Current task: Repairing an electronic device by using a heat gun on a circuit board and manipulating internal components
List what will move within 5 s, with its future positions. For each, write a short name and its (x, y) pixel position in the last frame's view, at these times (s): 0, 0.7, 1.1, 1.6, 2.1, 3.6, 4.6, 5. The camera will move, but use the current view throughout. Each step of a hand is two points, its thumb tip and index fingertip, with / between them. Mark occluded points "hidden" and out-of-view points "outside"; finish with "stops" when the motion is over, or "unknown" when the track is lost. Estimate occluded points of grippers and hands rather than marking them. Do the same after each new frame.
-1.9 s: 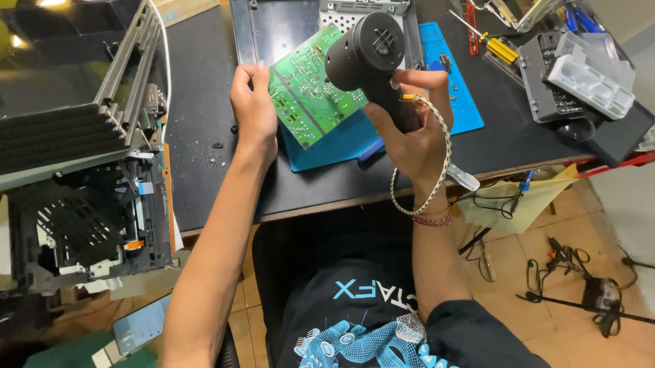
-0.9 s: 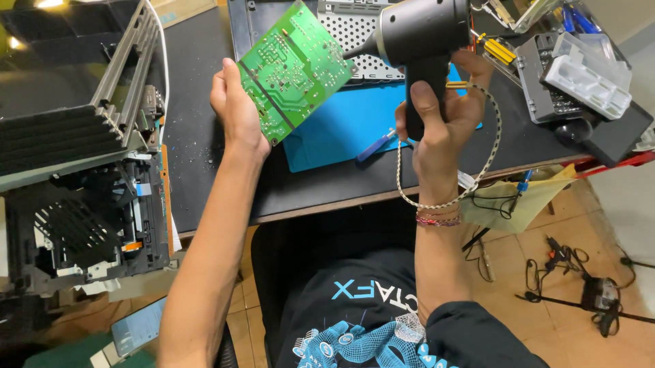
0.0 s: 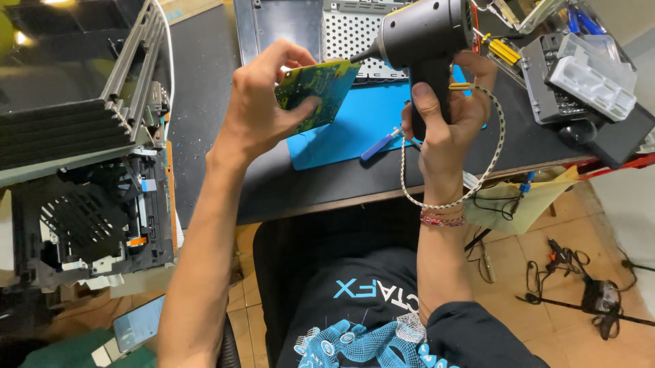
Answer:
black handheld heat gun with braided cord: (428, 39) (401, 48) (368, 64) (361, 62) (348, 68) (324, 71) (359, 54) (391, 44)
green and orange circuit board: (315, 94) (298, 84) (295, 90) (295, 91) (294, 88) (294, 85) (302, 83) (308, 80)
left hand: (313, 95)/(308, 69) (318, 85)/(314, 104) (298, 92)/(304, 97) (305, 128)/(303, 105) (301, 137)/(275, 53) (305, 134)/(292, 32) (305, 133)/(298, 30) (304, 135)/(315, 37)
right hand: (417, 83)/(452, 66) (399, 90)/(431, 73) (371, 101)/(379, 101) (361, 101)/(384, 74) (354, 107)/(361, 110) (332, 120)/(357, 84) (358, 98)/(388, 77) (378, 85)/(386, 88)

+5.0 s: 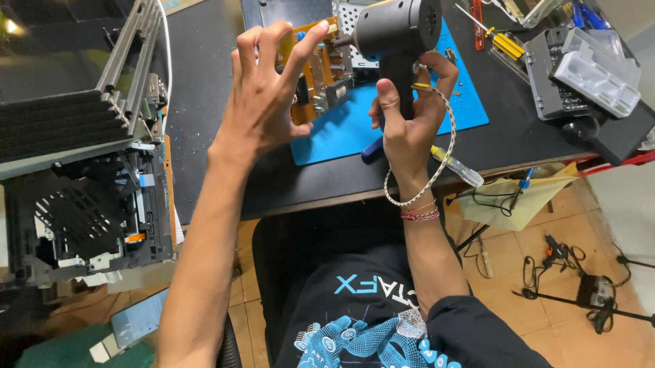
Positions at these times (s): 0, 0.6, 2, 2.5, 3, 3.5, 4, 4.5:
black handheld heat gun with braided cord: (397, 33) (392, 34) (392, 40) (386, 43) (384, 43) (378, 47) (405, 42) (414, 39)
green and orange circuit board: (309, 72) (311, 72) (309, 73) (308, 73) (309, 73) (306, 73) (306, 70) (293, 55)
left hand: (305, 128)/(318, 26) (302, 128)/(323, 29) (303, 131)/(320, 32) (307, 130)/(321, 33) (307, 132)/(321, 34) (306, 132)/(318, 31) (308, 126)/(315, 25) (300, 110)/(290, 14)
right hand: (384, 76)/(391, 80) (376, 79)/(369, 81) (379, 81)/(387, 76) (372, 87)/(404, 73) (377, 86)/(408, 84) (377, 91)/(402, 90) (398, 83)/(429, 78) (401, 83)/(429, 78)

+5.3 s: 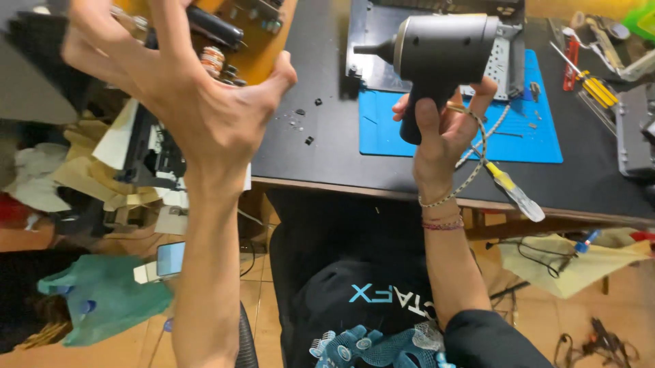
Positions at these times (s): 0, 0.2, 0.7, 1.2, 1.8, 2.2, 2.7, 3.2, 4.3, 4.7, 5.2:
black handheld heat gun with braided cord: (442, 55) (420, 57) (424, 55) (409, 63) (392, 73) (372, 78) (373, 79) (382, 75) (487, 42) (542, 60) (495, 64)
green and orange circuit board: (220, 26) (206, 26) (190, 16) (177, 14) (228, 46) (232, 44) (206, 35) stops
black ribbed plastic console cover: (51, 26) (51, 26) (51, 26) (51, 26) (51, 26) (51, 26) (214, 47) (173, 24) (231, 39) stops
left hand: (285, 45)/outside (267, 45)/(187, 8) (226, 13)/(187, 17) (213, 10)/(193, 14) (257, 41)/(233, 45) (210, 32)/(207, 39) (263, 104)/(225, 73) (178, 43)/(144, 30) (361, 87)/(372, 77) (410, 103)/(428, 73) (419, 97)/(437, 75)
right hand: (423, 99)/(460, 81) (404, 104)/(450, 74) (406, 100)/(448, 74) (394, 110)/(437, 78) (375, 116)/(418, 89) (359, 119)/(396, 91) (358, 119)/(394, 93) (363, 115)/(398, 90) (472, 78)/(507, 81) (526, 88)/(544, 96) (480, 93)/(514, 86)

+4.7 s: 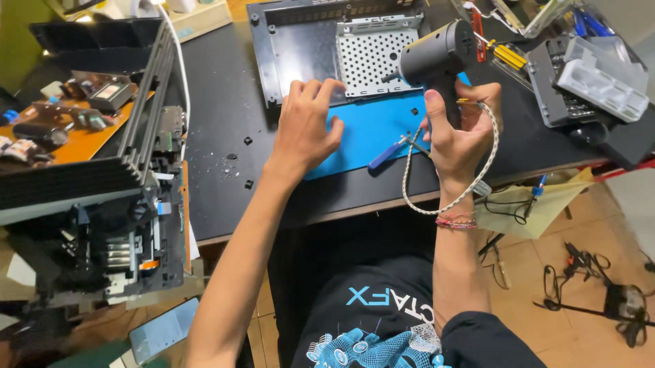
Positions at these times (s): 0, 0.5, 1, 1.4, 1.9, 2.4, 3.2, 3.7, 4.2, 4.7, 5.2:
black handheld heat gun with braided cord: (438, 59) (398, 71) (379, 23) (439, 39) (443, 11) (448, 20) (439, 44) (476, 39) (459, 43) (420, 63) (447, 62)
perforated silver metal shield: (377, 58) (377, 58) (377, 58) (377, 58) (377, 58) (377, 58) (377, 58) (366, 37) (370, 50) (359, 70) (339, 47)
left hand: (333, 123)/(341, 91) (344, 110)/(353, 86) (339, 105)/(348, 88) (338, 105)/(348, 89) (339, 104)/(349, 89) (338, 104)/(347, 89) (338, 92)/(341, 79) (348, 49)/(346, 54) (320, 30)/(327, 44) (314, 34)/(321, 52) (269, 35)/(301, 29)
right hand: (432, 89)/(451, 92) (393, 101)/(421, 88) (372, 54)/(399, 28) (433, 67)/(456, 50) (436, 43)/(467, 23) (441, 52)/(468, 35) (438, 76)/(464, 63) (466, 85)/(504, 72) (432, 90)/(460, 79) (406, 108)/(448, 86) (424, 105)/(448, 89)

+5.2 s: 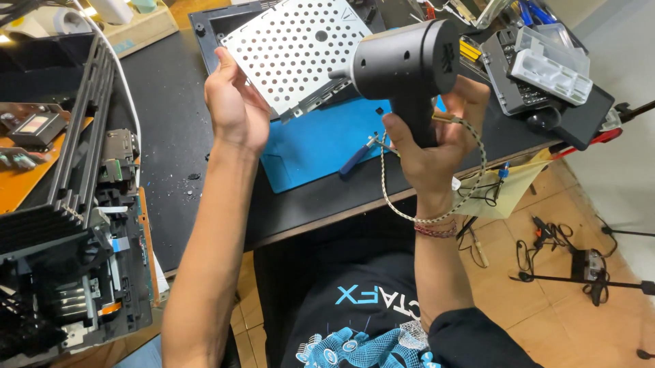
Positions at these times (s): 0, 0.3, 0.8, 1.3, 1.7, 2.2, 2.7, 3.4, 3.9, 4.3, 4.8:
black handheld heat gun with braided cord: (406, 66) (375, 83) (427, 52) (456, 45) (451, 44) (456, 47) (366, 75) (364, 74) (368, 76) (346, 114) (399, 96)
perforated silver metal shield: (297, 53) (297, 52) (296, 51) (288, 56) (291, 66) (297, 80) (293, 112) (278, 103) (286, 98) (284, 115) (278, 86)
left hand: (219, 47)/(254, 38) (220, 46)/(246, 35) (214, 44)/(244, 37) (206, 47)/(231, 30) (226, 70)/(238, 48) (232, 48)/(252, 73) (284, 79)/(259, 108) (284, 111)/(253, 127) (287, 110)/(261, 122) (270, 136)/(268, 126) (259, 127)/(241, 122)
right hand: (389, 112)/(411, 93) (369, 131)/(407, 93) (404, 97)/(426, 108) (430, 93)/(470, 80) (429, 93)/(476, 85) (433, 98)/(479, 89) (364, 136)/(401, 133) (354, 133)/(408, 109) (355, 137)/(415, 110) (345, 173)/(388, 149) (373, 150)/(465, 118)

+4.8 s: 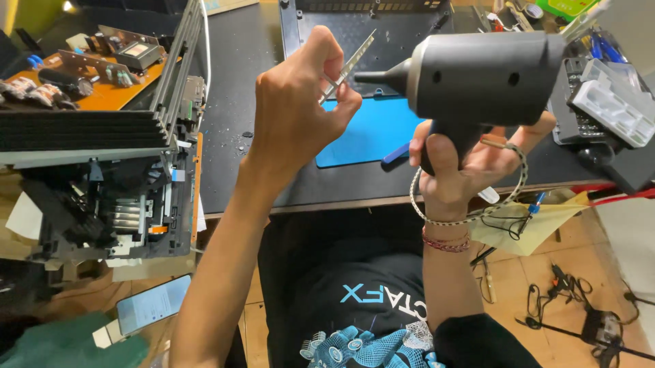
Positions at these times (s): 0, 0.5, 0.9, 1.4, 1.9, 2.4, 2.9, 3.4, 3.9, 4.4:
black handheld heat gun with braided cord: (481, 84) (449, 67) (377, 82) (302, 112) (302, 114) (298, 112) (408, 50) (417, 49) (317, 46) (328, 17)
perforated silver metal shield: (348, 66) (294, 58) (199, 25) (112, 49) (84, 50) (66, 76) stops
left hand: (339, 91)/(330, 79) (299, 76)/(317, 100) (211, 84)/(241, 114) (132, 136)/(108, 110) (120, 80)/(79, 103) (174, 103)/(180, 86) (268, 98)/(275, 76) (266, 89)/(285, 54) (246, 83)/(265, 41) (255, 86)/(274, 47)
right hand: (440, 133)/(544, 114) (414, 132)/(467, 110) (341, 125)/(428, 83) (286, 155)/(336, 124) (284, 159)/(334, 122) (285, 151)/(330, 112) (384, 98)/(436, 77) (395, 94)/(428, 92) (322, 88)/(350, 61) (301, 9)/(332, 23)

